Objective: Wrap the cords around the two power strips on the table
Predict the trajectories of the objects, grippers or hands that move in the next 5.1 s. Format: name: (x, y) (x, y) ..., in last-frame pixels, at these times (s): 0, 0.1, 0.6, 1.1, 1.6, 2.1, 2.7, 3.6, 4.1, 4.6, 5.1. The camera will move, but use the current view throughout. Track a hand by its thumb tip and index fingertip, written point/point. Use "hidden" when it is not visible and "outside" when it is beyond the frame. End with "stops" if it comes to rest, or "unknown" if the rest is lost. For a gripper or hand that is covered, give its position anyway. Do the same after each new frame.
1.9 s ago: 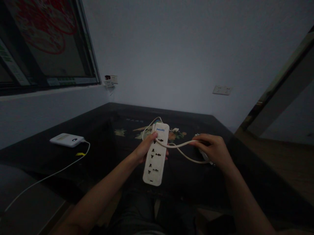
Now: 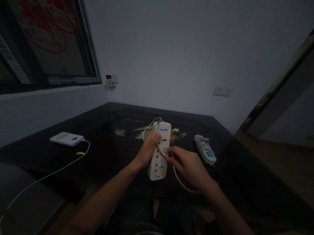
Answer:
white Philips power strip with cord: (160, 151) (161, 150) (162, 162) (158, 156) (159, 154) (158, 150) (152, 144) (143, 139) (149, 155) (159, 172) (134, 142)
left hand: (160, 132)/(163, 132) (161, 132)/(163, 130) (163, 159)/(167, 149) (160, 151)/(164, 150) (156, 144)/(165, 151) (160, 160)/(160, 148) (153, 146)/(155, 142) (138, 139)/(146, 132) (133, 164)/(152, 161) (143, 175)/(156, 167) (126, 150)/(137, 145)
right hand: (169, 157)/(167, 154) (165, 158)/(163, 152) (174, 152)/(167, 146) (168, 156)/(162, 148) (168, 154)/(163, 147) (169, 153)/(163, 144) (174, 155)/(169, 153) (193, 144)/(194, 155) (187, 145)/(190, 153) (174, 136)/(177, 141) (178, 146)/(187, 154)

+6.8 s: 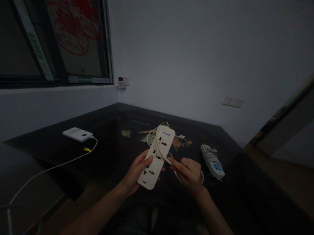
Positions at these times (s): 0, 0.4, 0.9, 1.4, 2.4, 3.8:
white Philips power strip with cord: (156, 157) (156, 158) (157, 165) (161, 194) (160, 159) (162, 170)
left hand: (154, 157)/(157, 151) (151, 160)/(157, 152) (149, 172)/(160, 160) (142, 197)/(159, 187) (157, 161)/(161, 154) (155, 161)/(169, 165)
right hand: (173, 166)/(168, 159) (183, 160)/(174, 158) (187, 168)/(178, 170) (189, 182)/(195, 184) (177, 148)/(175, 159) (190, 178)/(183, 188)

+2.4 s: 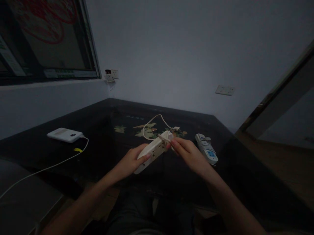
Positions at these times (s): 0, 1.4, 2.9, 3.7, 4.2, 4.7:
white Philips power strip with cord: (154, 152) (156, 164) (133, 144) (139, 148) (166, 183) (161, 154)
left hand: (151, 155)/(155, 148) (147, 155)/(162, 158) (123, 144)/(139, 140) (126, 149)/(142, 143) (136, 183)/(159, 172) (152, 162)/(159, 152)
right hand: (170, 139)/(169, 151) (183, 168)/(178, 178) (188, 149)/(190, 158) (199, 150)/(197, 159) unknown

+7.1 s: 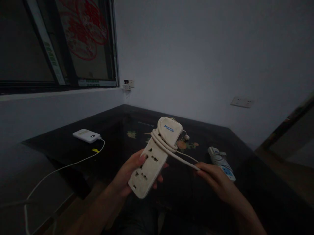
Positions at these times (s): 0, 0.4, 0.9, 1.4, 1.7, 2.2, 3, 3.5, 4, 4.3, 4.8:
white Philips power strip with cord: (155, 157) (158, 164) (151, 169) (165, 202) (167, 173) (163, 153) (157, 144) (163, 150) (168, 157) (164, 150) (158, 148)
left hand: (146, 157)/(159, 154) (147, 160)/(163, 162) (140, 165)/(146, 204) (147, 193)/(159, 188) (158, 182)/(166, 171) (155, 161)/(158, 150) (151, 153)/(153, 142) (157, 159)/(160, 147) (160, 167)/(165, 154) (159, 160)/(161, 149) (155, 153)/(157, 145)
right hand: (195, 172)/(193, 178) (188, 168)/(183, 171) (187, 167)/(187, 169) (181, 147)/(184, 151) (181, 135)/(187, 137) (178, 143)/(182, 147) (175, 171)/(172, 175) (196, 168)/(190, 167) (205, 151)/(200, 150) (193, 168)/(185, 166) (178, 180)/(171, 187)

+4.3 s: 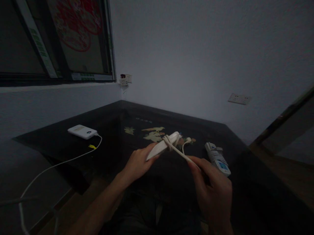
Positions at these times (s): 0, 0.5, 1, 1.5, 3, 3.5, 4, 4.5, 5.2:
white Philips power strip with cord: (162, 146) (157, 144) (149, 146) (153, 153) (151, 159) (152, 160) (157, 162) (155, 169) (157, 168)
left hand: (157, 156)/(159, 145) (153, 149)/(155, 141) (140, 149)/(149, 145) (147, 154)/(152, 147) (145, 168)/(151, 145) (143, 159)/(155, 150) (149, 160)/(163, 160) (146, 173)/(160, 165) (145, 174)/(164, 176)
right hand: (191, 163)/(183, 162) (176, 175)/(169, 182) (191, 174)/(192, 192) (217, 173)/(213, 179) (197, 173)/(193, 179) (198, 176)/(193, 175) (202, 171)/(197, 172) (199, 171)/(193, 173) (191, 175)/(187, 186)

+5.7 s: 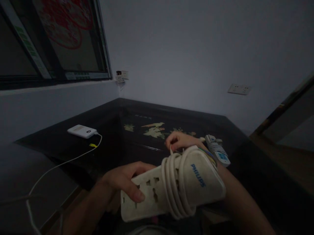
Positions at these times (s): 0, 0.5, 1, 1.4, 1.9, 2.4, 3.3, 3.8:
white Philips power strip with cord: (169, 187) (147, 151) (141, 132) (139, 131) (145, 139) (144, 142) (167, 188) (159, 147)
left hand: (139, 201)/(163, 187) (141, 162)/(146, 152) (136, 145)/(137, 134) (138, 142)/(138, 135) (141, 147)/(147, 140) (132, 151)/(146, 146) (143, 198)/(153, 186) (153, 157)/(155, 150)

